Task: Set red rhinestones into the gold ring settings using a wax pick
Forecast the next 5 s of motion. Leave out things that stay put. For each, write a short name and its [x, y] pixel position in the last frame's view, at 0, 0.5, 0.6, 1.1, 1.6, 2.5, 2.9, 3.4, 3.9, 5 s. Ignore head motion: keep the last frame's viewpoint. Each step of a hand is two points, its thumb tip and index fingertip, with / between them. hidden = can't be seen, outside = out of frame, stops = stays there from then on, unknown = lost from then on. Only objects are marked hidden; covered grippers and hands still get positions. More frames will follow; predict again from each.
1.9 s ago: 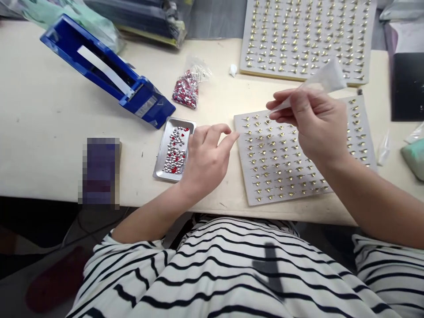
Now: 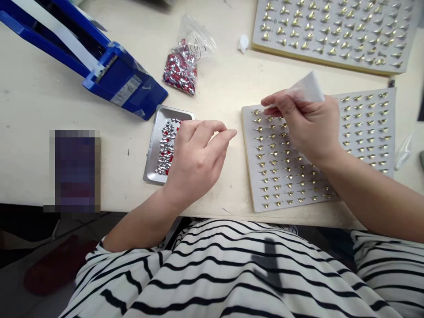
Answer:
white translucent glue tube: [301, 92] [301, 92] [301, 92] [316, 99] [312, 112] [305, 114] [312, 112] [309, 107] [301, 109] hidden
right hand: [284, 98]/[267, 103] [284, 99]/[268, 104] [283, 99]/[268, 105] [291, 105]/[277, 96] [288, 114]/[275, 111] [284, 119]/[270, 116] [290, 114]/[273, 114] [288, 110]/[272, 107] [282, 111]/[268, 110] unknown

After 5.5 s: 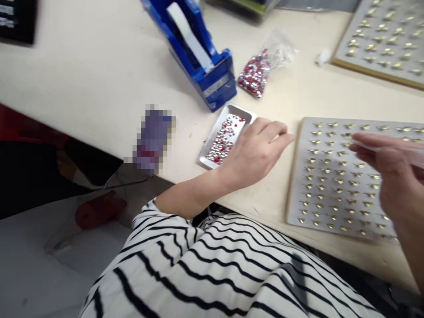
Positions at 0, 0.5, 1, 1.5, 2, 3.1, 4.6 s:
white translucent glue tube: [401, 154] [398, 159] [383, 156] [418, 167] [384, 168] [417, 184] [370, 185]
right hand: [375, 155]/[360, 144] [364, 157]/[346, 146] [353, 155]/[336, 147] [372, 161]/[354, 150] [353, 165]/[336, 157] [367, 172]/[350, 165] [337, 181]/[328, 170]

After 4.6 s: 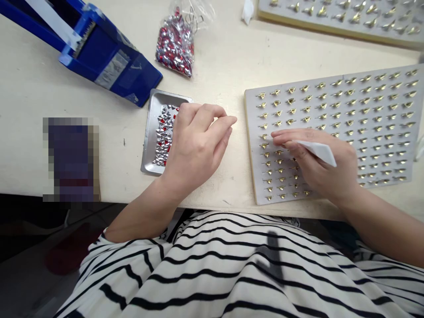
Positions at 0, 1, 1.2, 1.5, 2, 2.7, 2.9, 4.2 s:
white translucent glue tube: [314, 149] [370, 166] [325, 164] [316, 164] [312, 169] [328, 186] [318, 182] [350, 209]
right hand: [288, 152]/[276, 145] [318, 152]/[305, 145] [296, 159]/[283, 152] [289, 161]/[276, 154] [287, 167]/[275, 157] [296, 175]/[287, 164] [292, 174]/[279, 163] [312, 183]/[303, 173]

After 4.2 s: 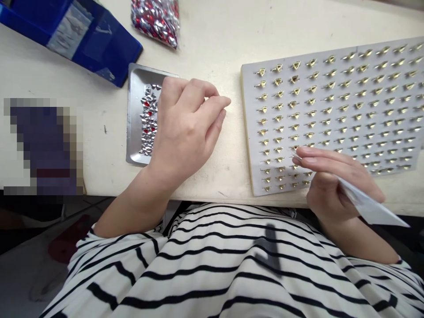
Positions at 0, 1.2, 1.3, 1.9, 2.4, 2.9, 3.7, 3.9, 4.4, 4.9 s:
white translucent glue tube: [361, 201] [296, 193] [297, 194] [333, 181] [322, 178] [322, 184] [330, 160] [327, 161] [376, 171] [333, 144]
right hand: [316, 173]/[308, 161] [283, 178]/[276, 168] [284, 180]/[276, 170] [303, 165]/[297, 154] [297, 165]/[290, 151] [299, 168]/[293, 156] [302, 153]/[295, 138] [302, 153]/[294, 139] [321, 151]/[316, 139] [304, 142]/[294, 127]

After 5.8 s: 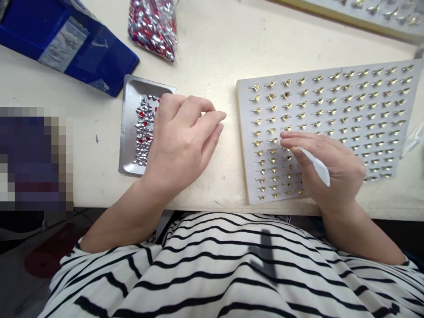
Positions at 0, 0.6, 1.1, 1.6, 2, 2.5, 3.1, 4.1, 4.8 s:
white translucent glue tube: [316, 164] [332, 143] [322, 141] [348, 148] [334, 121] [323, 122] [353, 102] [365, 88] [333, 76]
right hand: [295, 155]/[284, 144] [302, 138]/[291, 129] [299, 137]/[286, 128] [312, 138]/[299, 130] [308, 122]/[292, 115] [298, 122]/[284, 115] [317, 105]/[300, 99] [322, 90]/[302, 88] [305, 83]/[287, 83]

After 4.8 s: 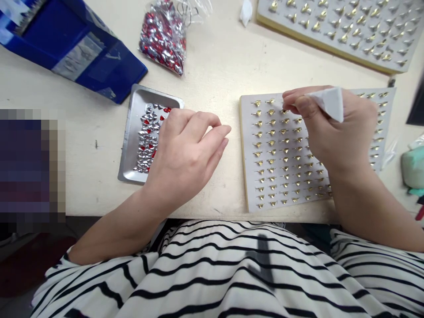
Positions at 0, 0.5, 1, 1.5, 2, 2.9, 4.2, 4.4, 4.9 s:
white translucent glue tube: [326, 102] [324, 107] [362, 100] [338, 103] [356, 109] [337, 123] [344, 141] [334, 140] [339, 146]
right hand: [303, 105]/[287, 103] [301, 109]/[288, 107] [334, 100]/[315, 93] [320, 103]/[301, 103] [328, 108]/[309, 104] [316, 119]/[300, 116] [319, 134]/[306, 128] [315, 134]/[301, 129] [316, 140]/[304, 132]

